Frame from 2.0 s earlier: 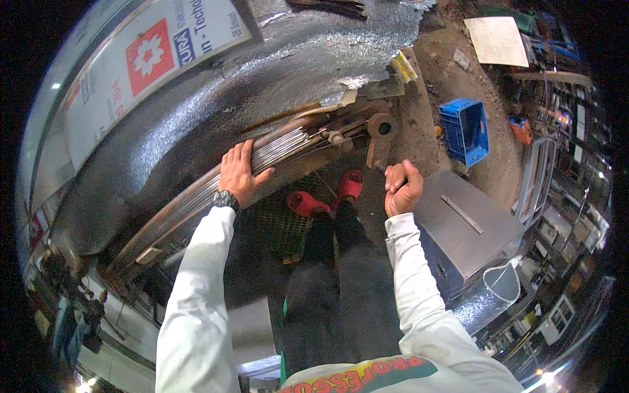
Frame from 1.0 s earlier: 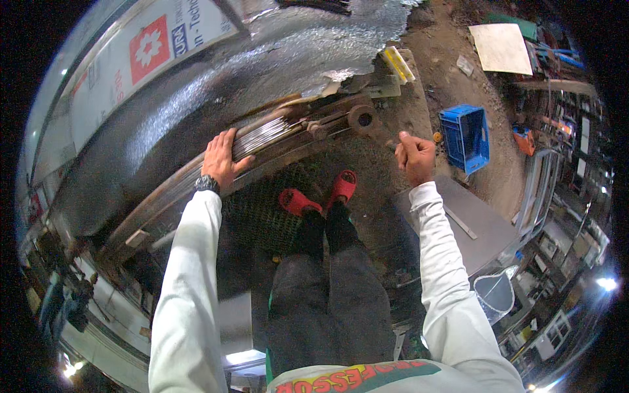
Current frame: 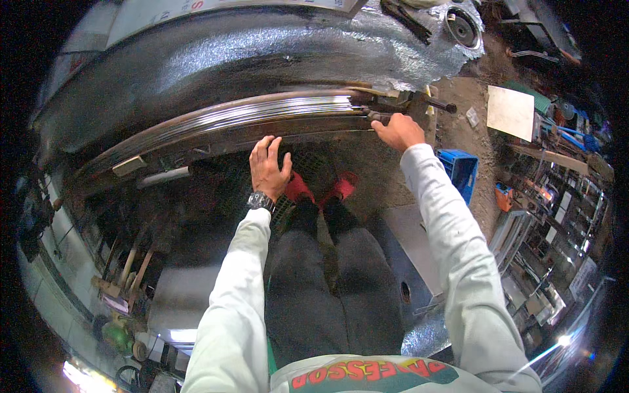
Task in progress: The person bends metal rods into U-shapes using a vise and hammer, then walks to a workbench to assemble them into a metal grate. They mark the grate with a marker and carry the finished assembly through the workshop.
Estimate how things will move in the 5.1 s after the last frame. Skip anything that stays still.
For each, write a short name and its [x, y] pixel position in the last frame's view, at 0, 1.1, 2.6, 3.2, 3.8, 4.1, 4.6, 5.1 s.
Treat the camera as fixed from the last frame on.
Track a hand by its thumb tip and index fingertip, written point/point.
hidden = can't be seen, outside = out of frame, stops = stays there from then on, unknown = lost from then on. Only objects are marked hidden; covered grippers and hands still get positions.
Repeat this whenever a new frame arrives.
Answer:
U-shaped metal rod: hidden hidden hidden [411, 131] [417, 132] [513, 158] [448, 210] [213, 325]
rusty bender crank handle: [434, 102] [434, 102] [395, 152] [388, 117] stops
small metal clamp lever: [379, 118] [375, 115] [341, 130] [350, 134] [348, 122] hidden hidden hidden
left hand: [288, 155]/[279, 137] [293, 187]/[290, 177] [333, 142]/[336, 135] [351, 150]/[358, 142] [371, 169]/[369, 162] [354, 210]/[349, 201] [550, 227]/[554, 201] [202, 315]/[212, 298]
right hand: [375, 121]/[392, 128] [389, 118]/[392, 112] [411, 166]/[407, 183] [438, 109]/[427, 116] [450, 130]/[445, 132] [520, 160]/[517, 160] [588, 248]/[586, 235] [295, 323]/[297, 311]

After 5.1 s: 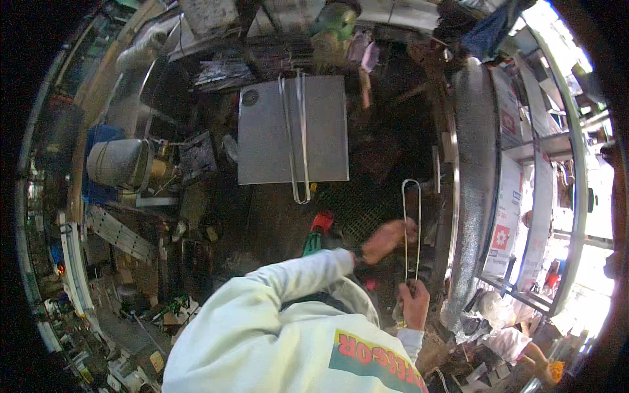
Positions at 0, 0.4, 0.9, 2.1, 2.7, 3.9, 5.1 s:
U-shaped metal rod: [412, 236] [400, 200] [394, 194] [385, 198] [382, 167] [434, 365] outside
bunch of long U-shaped rods: [296, 138] [299, 135] [298, 136] [295, 138] [316, 213] hidden hidden
left hand: [407, 224]/[411, 232] [302, 202]/[302, 201] [297, 200]/[295, 201] [287, 195]/[281, 191] [396, 141]/[402, 154] [456, 350]/[449, 350] [404, 387]/[399, 382]
right hand: [405, 289]/[408, 288] [404, 257]/[406, 258] [400, 250]/[401, 252] [393, 248]/[391, 246] [384, 293]/[395, 294] [421, 380]/[423, 367] outside

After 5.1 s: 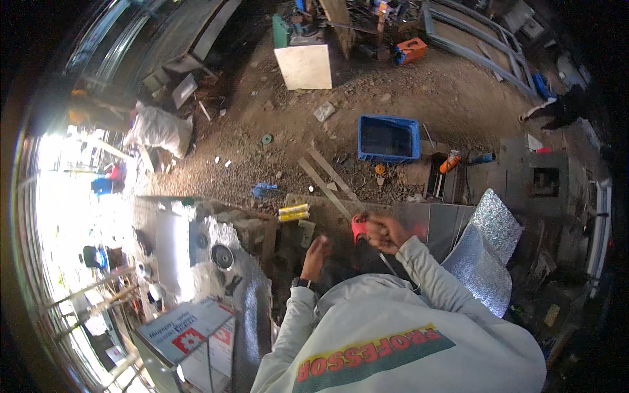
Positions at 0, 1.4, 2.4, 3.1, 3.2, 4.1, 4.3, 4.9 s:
U-shaped metal rod: [332, 187] hidden hidden [554, 148] [564, 151] [576, 240] [565, 258] [550, 284]
left hand: [321, 244]/[326, 239] [365, 44]/[367, 47] [493, 75]/[490, 78] [550, 135]/[548, 134] [558, 148]/[556, 149] [574, 207]/[573, 206] [575, 236]/[574, 235] [566, 269]/[565, 267]
right hand: [369, 214]/[371, 221] [368, 73]/[369, 80] [526, 105]/[526, 112] [550, 136]/[550, 140] [555, 147]/[556, 152] [575, 225]/[572, 225] [566, 245]/[564, 247] [556, 270]/[556, 268]

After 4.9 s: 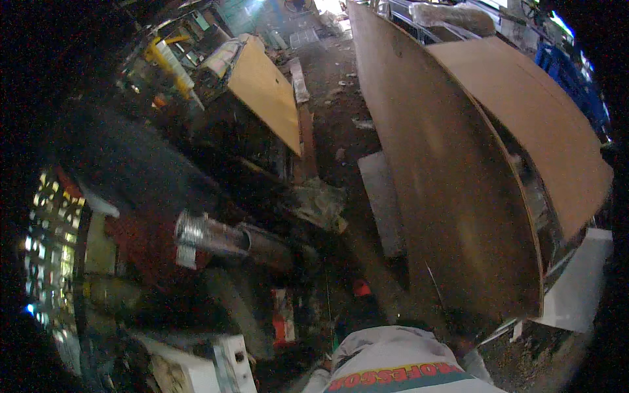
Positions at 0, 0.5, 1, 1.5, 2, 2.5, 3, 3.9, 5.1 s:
U-shaped metal rod: [435, 290] hidden hidden hidden [347, 41] [354, 39] [354, 10] outside [393, 2]
left hand: [338, 351]/[336, 354] [294, 163]/[294, 167] [292, 149]/[291, 155] [299, 69]/[299, 72] [304, 58]/[304, 61] [321, 35]/[321, 37] [355, 8]/[357, 6] outside outside
right hand: [453, 326]/[451, 330] [400, 227]/[405, 233] [367, 96]/[374, 100] [349, 92]/[354, 97] [349, 45]/[353, 48] [352, 40]/[355, 43] [363, 11]/[363, 10] outside [391, 2]/[393, 3]

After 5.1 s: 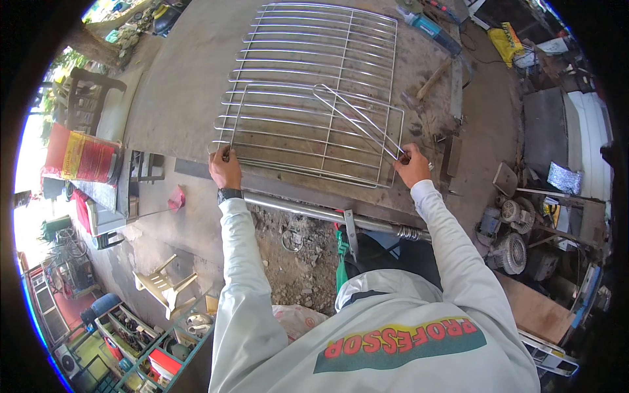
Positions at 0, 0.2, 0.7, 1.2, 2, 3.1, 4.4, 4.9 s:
U-shaped metal rod: [360, 122] [354, 102] [294, 165] [275, 153] [274, 162] [349, 134] hidden [376, 70]
rectangular metal rod frame: [310, 132] [309, 121] [299, 82] [299, 82] [299, 82] [299, 82] [302, 136] [299, 134]
left hand: [233, 150]/[228, 145] [222, 136]/[218, 133] [200, 143]/[202, 144] [210, 144]/[205, 142] [207, 146]/[202, 144] [301, 98]/[296, 93] [314, 183]/[320, 174] [317, 181]/[322, 171]
right hand: [392, 160]/[403, 150] [390, 140]/[398, 130] [350, 177]/[349, 158] [309, 173]/[307, 152] [309, 170]/[306, 149] [387, 184]/[394, 165] [424, 169]/[422, 169] [411, 140]/[407, 148]

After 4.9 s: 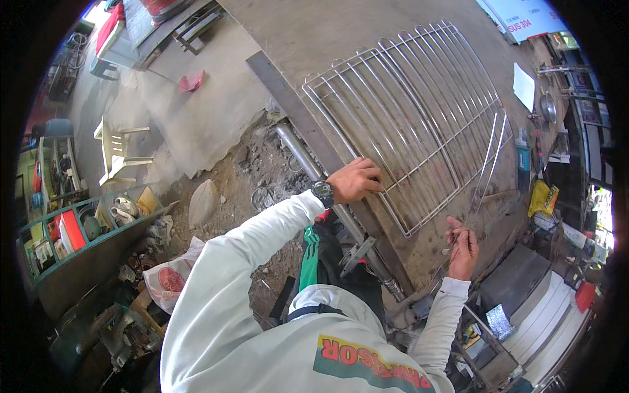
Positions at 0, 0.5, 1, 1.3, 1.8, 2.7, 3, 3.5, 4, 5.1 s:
U-shaped metal rod: [488, 167] [479, 160] [439, 145] [440, 179] [410, 166] [421, 154] [416, 150] [415, 152] [418, 156] [435, 159]
left hand: [369, 192]/[381, 190] [375, 201]/[385, 198] [328, 98]/[326, 89] [318, 81]/[315, 75] [309, 82]/[304, 75] [309, 84]/[304, 77] [309, 82]/[305, 75] [309, 84]/[305, 77] [318, 81]/[312, 76] [324, 106]/[307, 94]
right hand: [463, 231]/[455, 233] [458, 224]/[454, 220] [439, 217]/[458, 201] [446, 223]/[437, 226] [425, 206]/[422, 212] [436, 198]/[435, 205] [437, 194]/[437, 200] [439, 196]/[440, 201] [442, 198]/[440, 203] [446, 201]/[446, 205]

